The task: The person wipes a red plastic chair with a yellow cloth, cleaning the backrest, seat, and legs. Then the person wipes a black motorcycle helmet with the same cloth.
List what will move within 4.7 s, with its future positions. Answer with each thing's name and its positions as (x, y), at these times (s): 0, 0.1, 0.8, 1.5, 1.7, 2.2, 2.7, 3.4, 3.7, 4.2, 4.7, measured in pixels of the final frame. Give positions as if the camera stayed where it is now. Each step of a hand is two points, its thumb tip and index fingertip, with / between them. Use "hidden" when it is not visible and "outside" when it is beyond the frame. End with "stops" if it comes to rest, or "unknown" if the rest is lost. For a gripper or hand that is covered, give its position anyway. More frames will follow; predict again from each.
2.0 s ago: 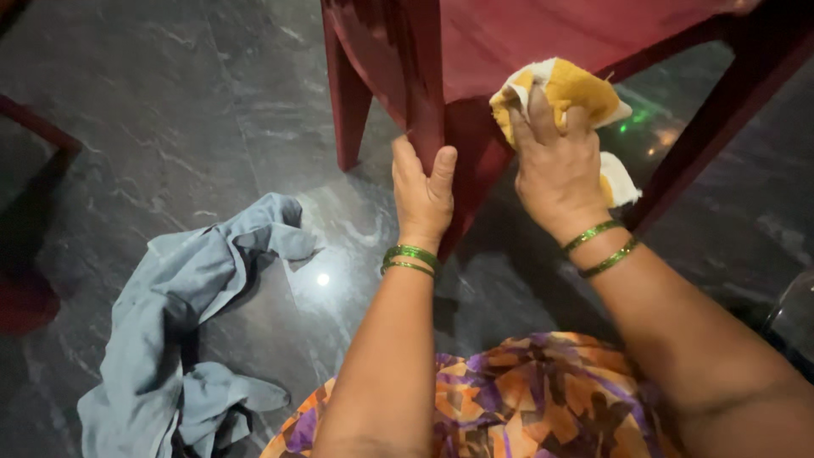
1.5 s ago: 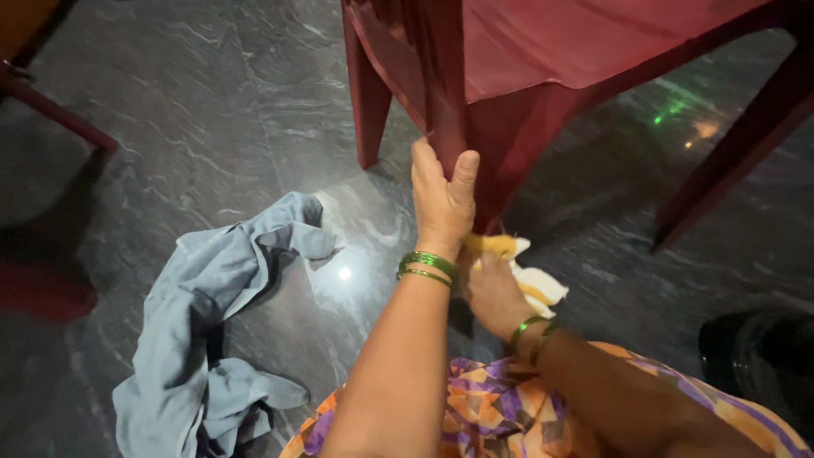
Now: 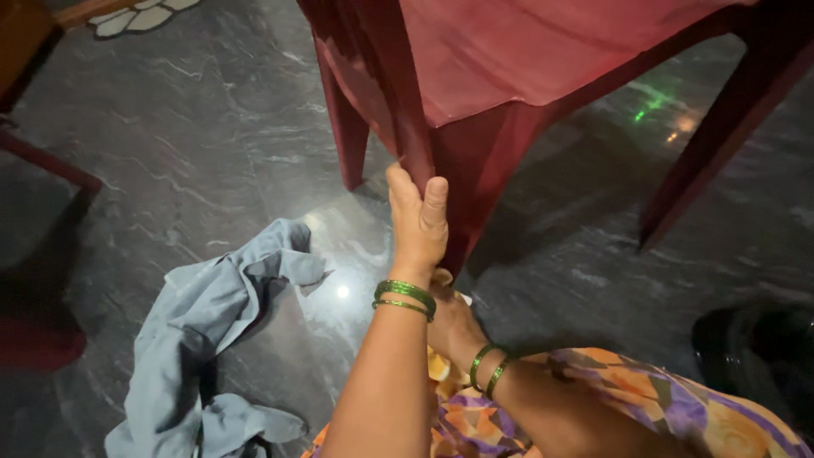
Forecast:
yellow and white cloth: (440, 356) (439, 359) (470, 208) (595, 80) (691, 22) (667, 81) (756, 42) (698, 145) (687, 197) (634, 256) (764, 94)
red plastic armchair: (521, 57) (523, 57) (546, 41) (502, 37) (503, 48) (481, 48) (486, 45) (493, 51) (510, 65) (535, 69) (508, 46)
left hand: (439, 185)/(409, 160) (438, 186)/(410, 161) (419, 191)/(398, 167) (396, 198)/(374, 187) (397, 200)/(369, 186) (382, 194)/(325, 173) (347, 162)/(329, 151) (371, 165)/(343, 156) (385, 165)/(358, 154) (399, 166)/(378, 154) (390, 162)/(365, 151)
right hand: (412, 307)/(414, 293) (412, 312)/(416, 294) (472, 196)/(446, 124) (573, 130)/(563, 81) (667, 78)/(684, 7) (648, 144)/(667, 76) (746, 74)/(756, 0) (667, 185)/(682, 162) (654, 229)/(675, 197) (617, 290)/(610, 262) (712, 122)/(747, 97)

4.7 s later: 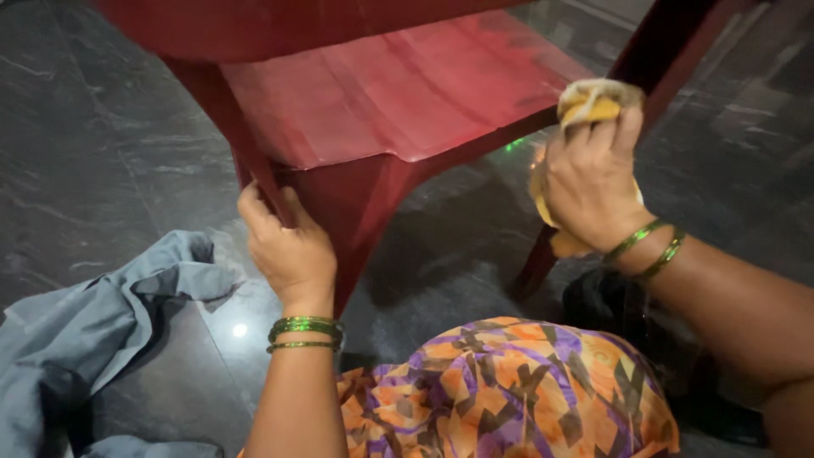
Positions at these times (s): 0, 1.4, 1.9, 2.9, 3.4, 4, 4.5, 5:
yellow and white cloth: (585, 140) (560, 211) (553, 169) (409, 159) outside (300, 149) (317, 160) (277, 11)
red plastic armchair: (394, 89) (400, 90) (400, 100) (428, 86) (401, 62) (398, 57) (408, 56) (404, 60)
left hand: (289, 191)/(263, 180) (282, 193)/(254, 186) (275, 205)/(243, 194) (281, 210)/(254, 197) (277, 213)/(251, 201) (274, 214)/(241, 194) stops
right hand: (554, 160)/(575, 141) (538, 246)/(532, 235) (551, 185)/(540, 143) (387, 122)/(384, 106) (267, 0)/outside (256, 86)/(253, 70) (257, 95)/(254, 82) (246, 63)/(259, 54)

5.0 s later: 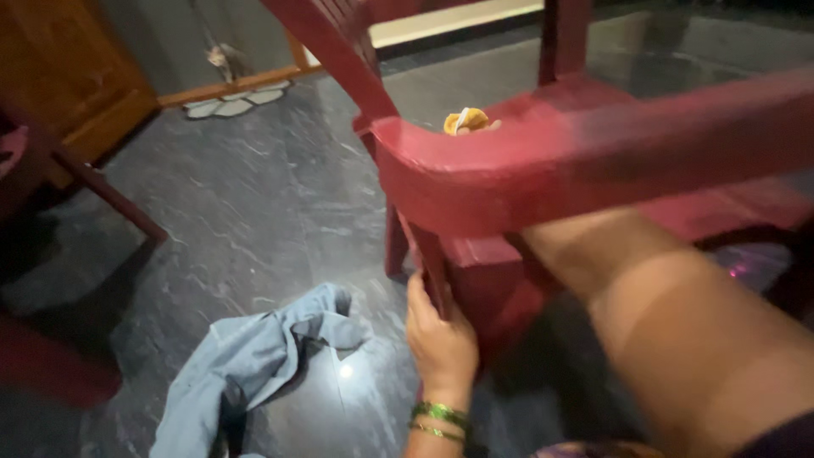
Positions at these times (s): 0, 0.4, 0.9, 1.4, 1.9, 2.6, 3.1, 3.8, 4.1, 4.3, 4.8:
yellow and white cloth: (466, 122) (553, 297) (477, 120) (569, 249) (529, 132) (653, 194) (717, 281) outside (796, 314) (714, 367) outside
red plastic armchair: (585, 172) (588, 184) (572, 177) (581, 172) (573, 178) (560, 173) (528, 190) (547, 181) (544, 177) (540, 171) (535, 175)
left hand: (443, 285)/(422, 267) (445, 289)/(422, 268) (444, 288)/(427, 270) (445, 282)/(420, 266) (448, 290)/(428, 268) (448, 274)/(428, 255) (414, 268)/(390, 258) (663, 269)/(693, 214) (648, 252)/(673, 222) (645, 245)/(669, 220) (645, 239)/(664, 217)
right hand: (435, 160)/(443, 152) (506, 253)/(518, 228) (467, 145)/(476, 135) (528, 211)/(539, 193) (527, 167)/(534, 154) (612, 119)/(630, 109) (689, 268)/(674, 216) outside (743, 353)/(786, 321) (694, 404)/(699, 384) outside

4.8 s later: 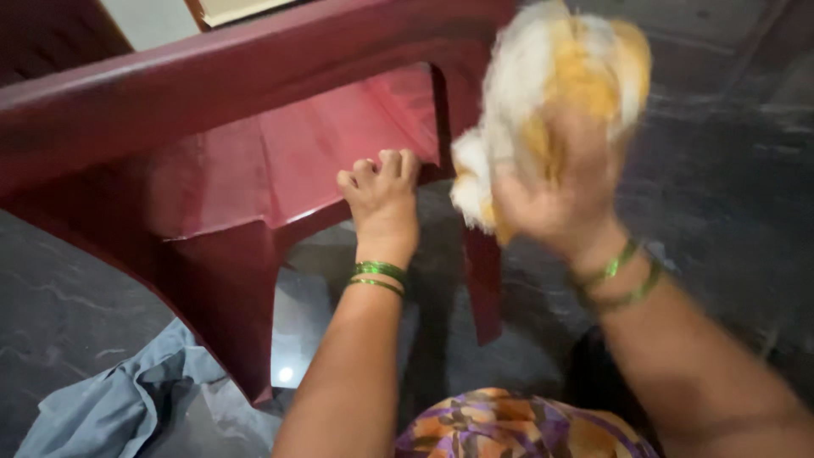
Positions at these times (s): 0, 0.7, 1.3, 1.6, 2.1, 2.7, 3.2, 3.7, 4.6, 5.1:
yellow and white cloth: (547, 108) (486, 288) (579, 179) (493, 136) (492, 272) (496, 347) (411, 311) (458, 330) (446, 328) (436, 256)
red plastic armchair: (293, 140) (293, 137) (286, 133) (282, 139) (284, 134) (276, 131) (276, 131) (289, 139) (281, 131) (273, 141)
left hand: (399, 182)/(405, 159) (395, 177)/(400, 157) (392, 174)/(394, 153) (388, 180)/(391, 153) (391, 178)/(392, 148) (396, 232)/(387, 184) (407, 302)/(394, 286) (463, 306)/(472, 303) (454, 307)/(467, 294) (430, 239)/(437, 201)
right hand: (509, 174)/(539, 147) (480, 313)/(472, 301) (563, 205)/(597, 154) (512, 83)/(498, 33) (494, 227)/(482, 201) (486, 324)/(496, 308) (480, 241)/(504, 212) (455, 238)/(482, 185) (446, 239)/(479, 188) (461, 235)/(479, 194)

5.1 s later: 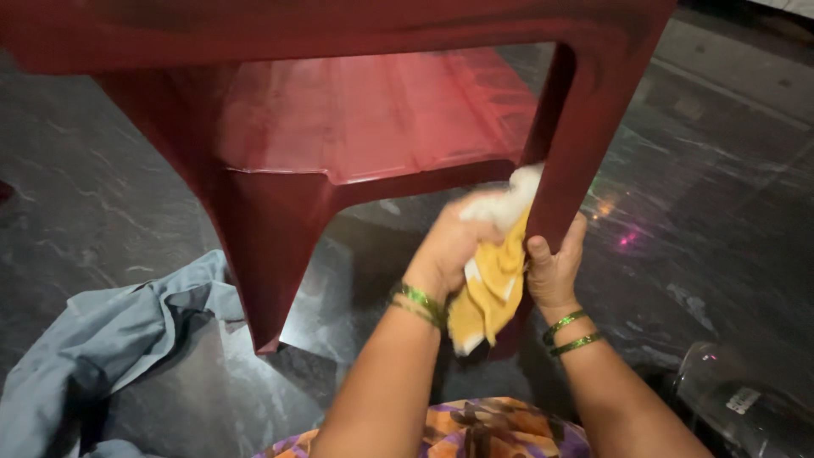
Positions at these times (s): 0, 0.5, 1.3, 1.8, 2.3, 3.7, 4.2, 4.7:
yellow and white cloth: (496, 261) (508, 188) (512, 276) (490, 349) (495, 276) (438, 192) (256, 190) (68, 200)
red plastic armchair: (362, 108) (357, 117) (368, 112) (374, 99) (367, 107) (347, 125) (362, 126) (354, 126)
left hand: (494, 242)/(510, 205) (510, 166)/(519, 122) (512, 244)/(523, 218) (487, 332)/(496, 325) (519, 239)/(531, 225) (371, 85)/(417, 72) (160, 93)/(202, 82) outside/(7, 91)
right hand: (533, 244)/(553, 207) (531, 244)/(548, 211) (543, 241)/(562, 201) (553, 237)/(558, 213) (544, 237)/(559, 208) outside (563, 8)/outside (580, 30)/(597, 9)

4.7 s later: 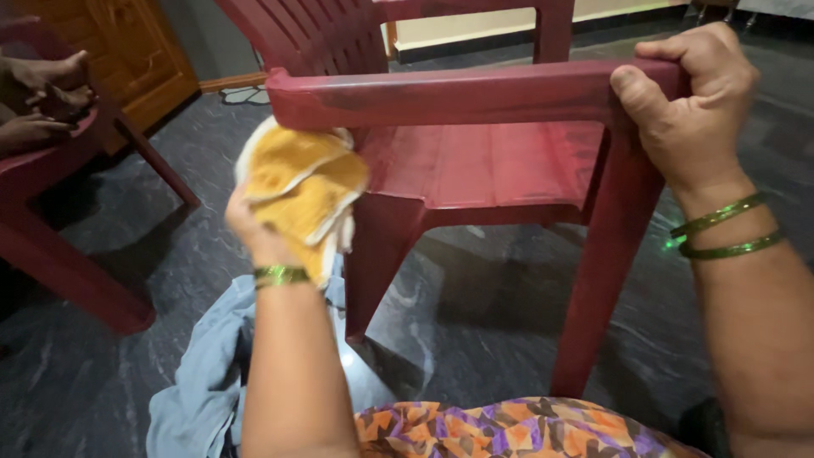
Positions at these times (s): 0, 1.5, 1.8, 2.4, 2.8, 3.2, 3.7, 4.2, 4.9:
yellow and white cloth: (303, 191) (461, 368) (469, 367) (479, 369) (412, 368) (379, 352) (440, 318) (461, 328) (543, 324)
red plastic armchair: (464, 153) (443, 120) stops
black motorcycle helmet with clear visor: (706, 430) (706, 430) outside (736, 408) (550, 309) (449, 308) (420, 321) stops
left hand: (260, 165)/(287, 130) (440, 349)/(444, 331) (451, 347)/(462, 330) (462, 340)/(456, 324) (403, 338)/(394, 326) (361, 329)/(351, 320) (414, 306)/(412, 290) (427, 338)/(427, 321) (469, 359)/(471, 353)
right hand: (635, 90)/(650, 75) (568, 241)/(589, 211) outside outside (609, 293)/(635, 282) (476, 288)/(488, 264) (478, 322)/(469, 316) (502, 312)/(501, 303) (582, 294)/(592, 270)

